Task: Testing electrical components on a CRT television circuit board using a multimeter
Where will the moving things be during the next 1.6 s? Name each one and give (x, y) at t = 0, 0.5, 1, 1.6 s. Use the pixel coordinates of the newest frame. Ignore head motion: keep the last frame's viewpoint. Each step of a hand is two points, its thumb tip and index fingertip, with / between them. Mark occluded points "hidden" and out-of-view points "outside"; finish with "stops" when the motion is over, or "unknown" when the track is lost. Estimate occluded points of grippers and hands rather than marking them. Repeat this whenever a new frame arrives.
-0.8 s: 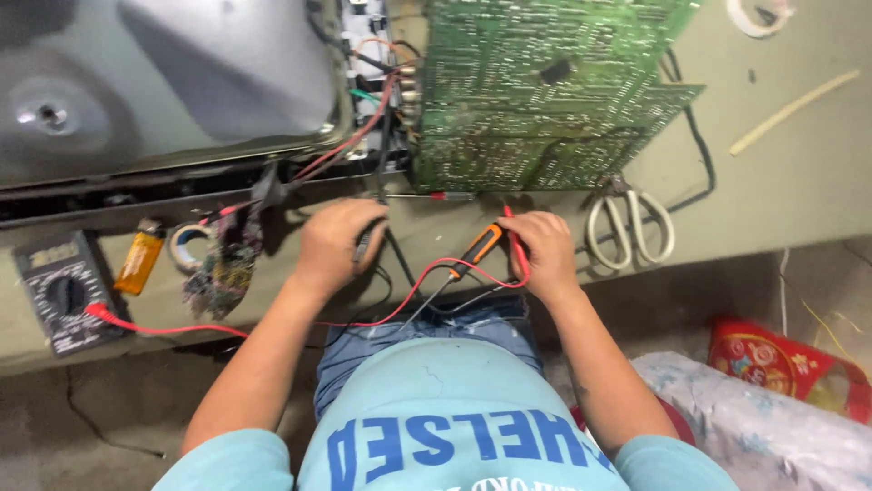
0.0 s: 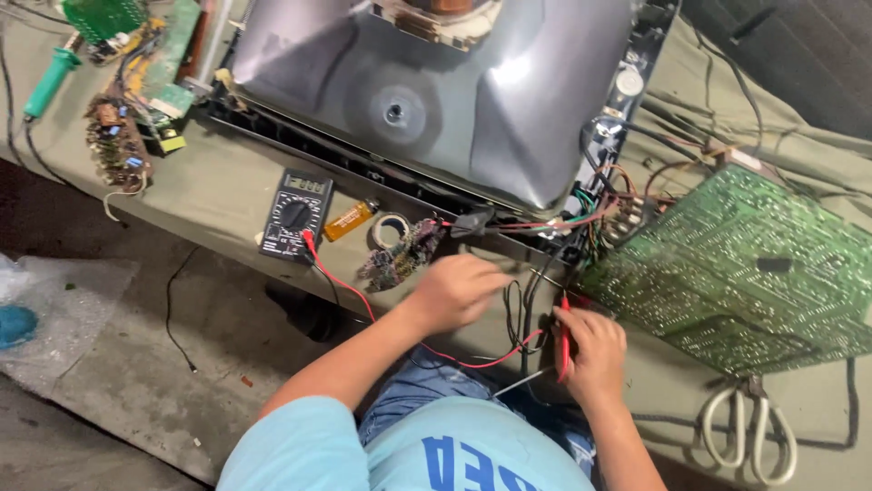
left hand: (492, 286)/(505, 277) (289, 202)/(272, 203) (304, 200)/(295, 213) (304, 200)/(294, 223)

